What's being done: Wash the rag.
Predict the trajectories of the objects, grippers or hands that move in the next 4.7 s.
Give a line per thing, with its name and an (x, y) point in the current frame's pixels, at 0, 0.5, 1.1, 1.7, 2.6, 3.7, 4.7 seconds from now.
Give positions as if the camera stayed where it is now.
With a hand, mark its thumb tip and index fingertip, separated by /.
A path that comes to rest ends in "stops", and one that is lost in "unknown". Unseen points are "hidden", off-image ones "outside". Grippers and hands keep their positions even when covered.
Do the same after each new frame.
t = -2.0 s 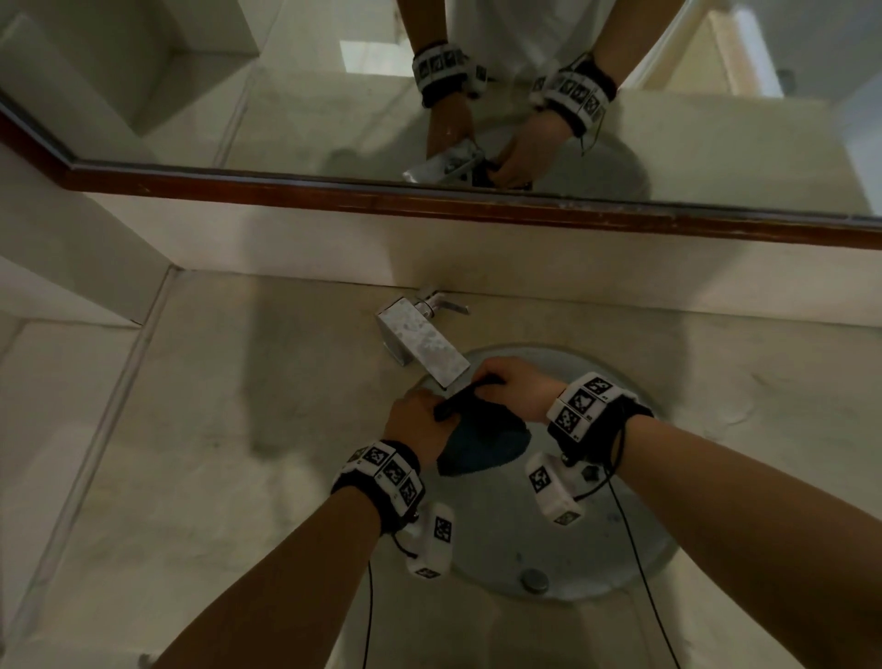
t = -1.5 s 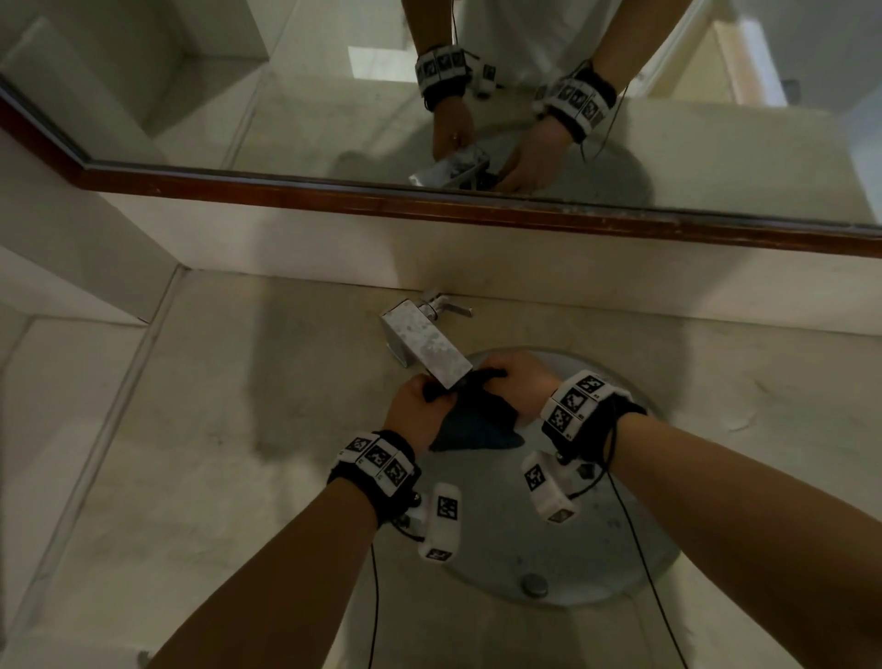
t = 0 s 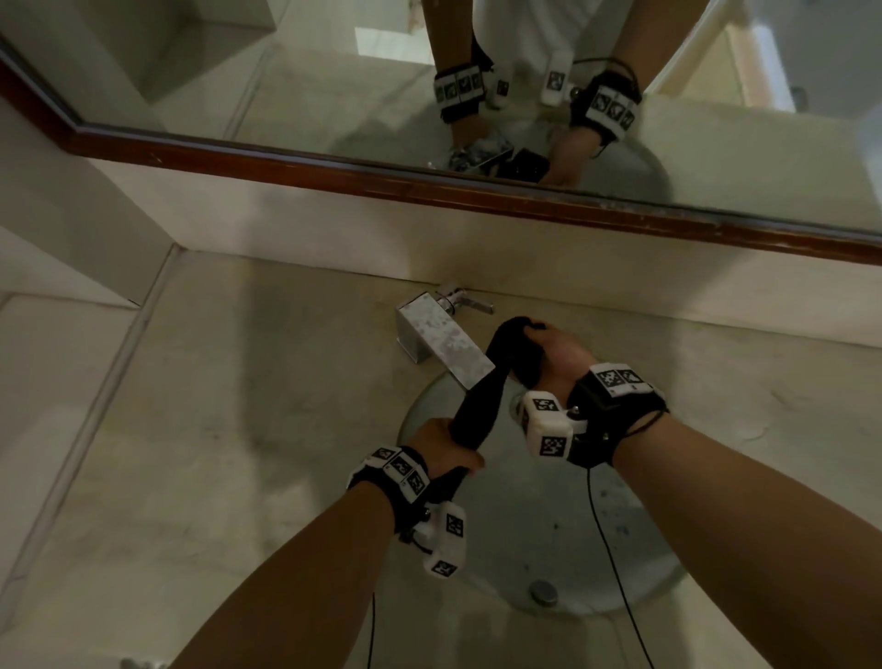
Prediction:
dark teal rag: (485, 395) (486, 386) (470, 420) (470, 407) (468, 411) (482, 425) (492, 424)
left hand: (485, 465)/(470, 451) (475, 443)/(477, 433) (490, 434)/(496, 433) (496, 418)/(486, 414) (479, 437)/(472, 428) (465, 429)/(466, 424) (498, 437)/(484, 429)
right hand: (528, 332)/(512, 336) (530, 352)/(522, 335) (484, 403)/(488, 407) (482, 381)/(471, 380) (467, 401)/(462, 395) (473, 396)/(474, 404) (493, 378)/(487, 401)

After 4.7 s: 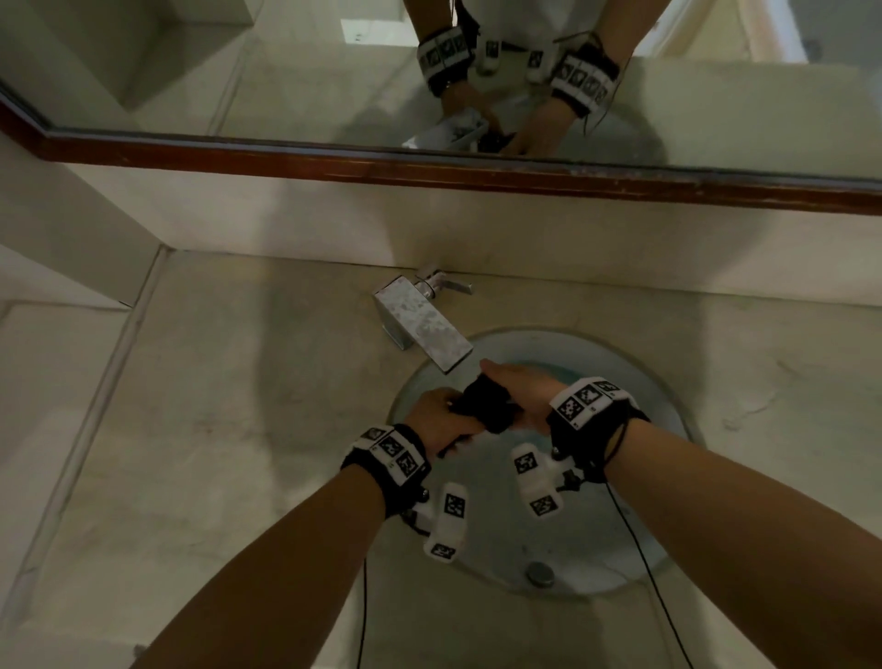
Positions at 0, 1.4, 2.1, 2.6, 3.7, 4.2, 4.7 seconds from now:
dark teal rag: (482, 407) (458, 393) (476, 390) (472, 416) (456, 390) (461, 393) (461, 397)
left hand: (487, 419)/(475, 412) (474, 415)/(466, 406) (458, 387)/(463, 370) (488, 439)/(474, 434) (475, 401)/(469, 401) (454, 392)/(449, 383) (449, 402)/(447, 409)
right hand: (480, 360)/(477, 384) (456, 375)/(455, 374) (467, 354)/(465, 368) (467, 390)/(478, 404) (476, 370)/(467, 350) (458, 356)/(460, 388) (455, 371)/(459, 374)

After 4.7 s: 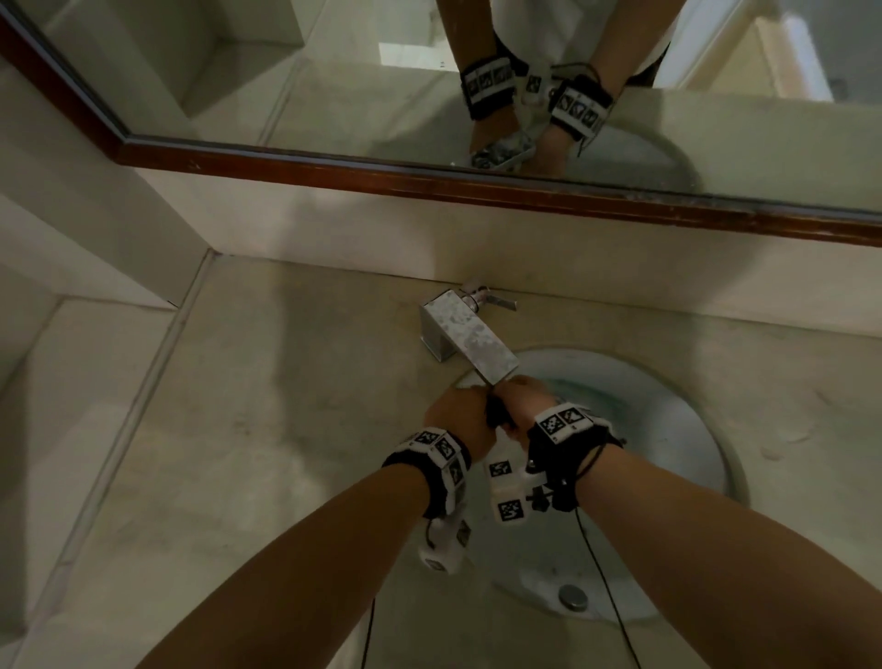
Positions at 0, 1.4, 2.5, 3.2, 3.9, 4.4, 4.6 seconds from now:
dark teal rag: (496, 411) (502, 402) (638, 434) (618, 442) (623, 417) (597, 426) (593, 445)
left hand: (484, 416)/(482, 423) (503, 433)/(486, 419) (605, 420)/(620, 397) (636, 489)/(624, 483) (574, 413)/(588, 390) (600, 444)/(595, 448) (613, 480)/(611, 478)
right hand: (491, 385)/(494, 388) (519, 332)/(519, 306) (624, 479)/(649, 475) (622, 441)/(621, 431) (628, 368)/(597, 442) (595, 389)/(597, 403) (583, 402)/(597, 420)

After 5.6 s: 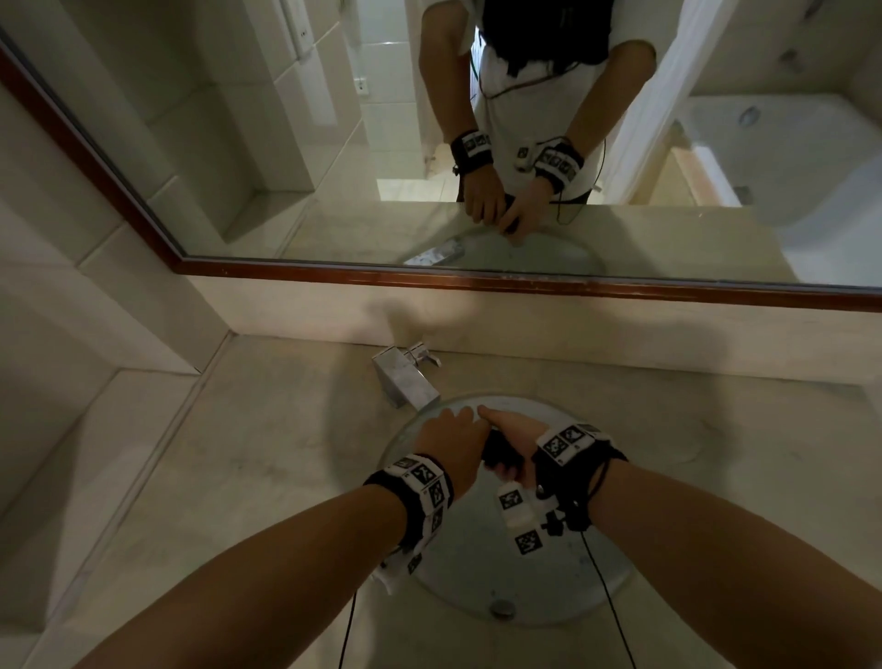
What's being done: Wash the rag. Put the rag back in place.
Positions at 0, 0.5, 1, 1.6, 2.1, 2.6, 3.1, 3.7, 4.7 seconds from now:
dark teal rag: (498, 448) (496, 446) (508, 457) (491, 461) (330, 501) outside (3, 649) (117, 519) (68, 575)
left hand: (473, 444)/(481, 418) (503, 471)/(501, 471) (522, 484)/(511, 474) (486, 460)/(494, 464) (334, 518)/(307, 505) outside outside (25, 531)/(55, 557) outside
right hand: (473, 406)/(478, 453) (494, 418)/(503, 431) (495, 429)/(519, 427) (489, 422)/(499, 438) (314, 484)/(327, 478) outside/(5, 621) outside/(27, 617) (91, 487)/(95, 499) (87, 553)/(68, 530)

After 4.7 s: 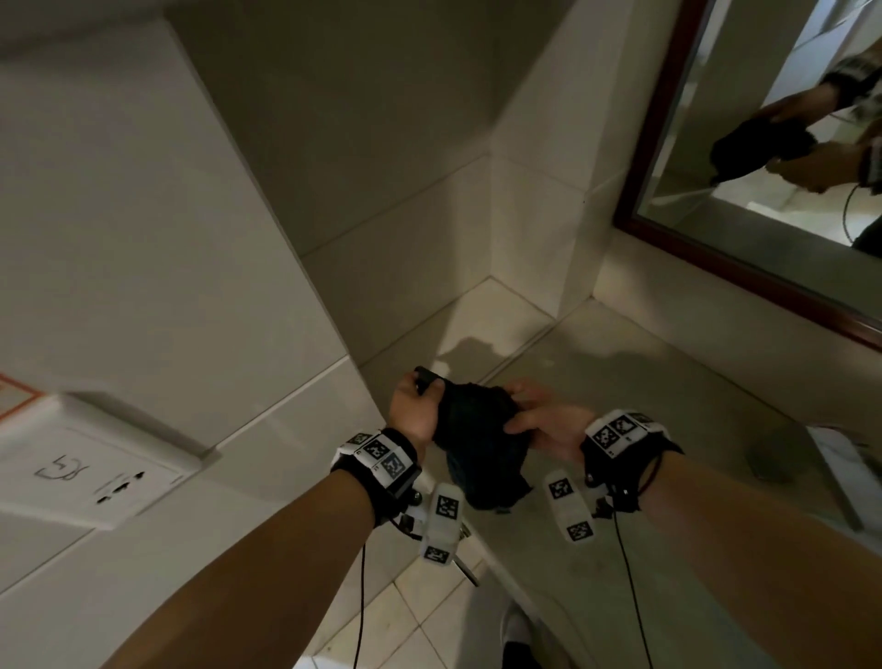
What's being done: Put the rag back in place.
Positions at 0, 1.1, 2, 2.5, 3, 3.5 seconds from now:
dark teal rag: (480, 440) (495, 448) (492, 418) (454, 384) (431, 373) (397, 374)
left hand: (442, 381)/(435, 378) (466, 428)/(463, 413) (463, 417)/(459, 384) (428, 387)/(404, 361) (447, 397)/(440, 390) (430, 408)/(405, 394)
right hand: (504, 435)/(491, 405) (535, 435)/(532, 419) (519, 392)/(516, 359) (477, 376)/(467, 335) (465, 370)/(455, 358) (437, 372)/(421, 359)

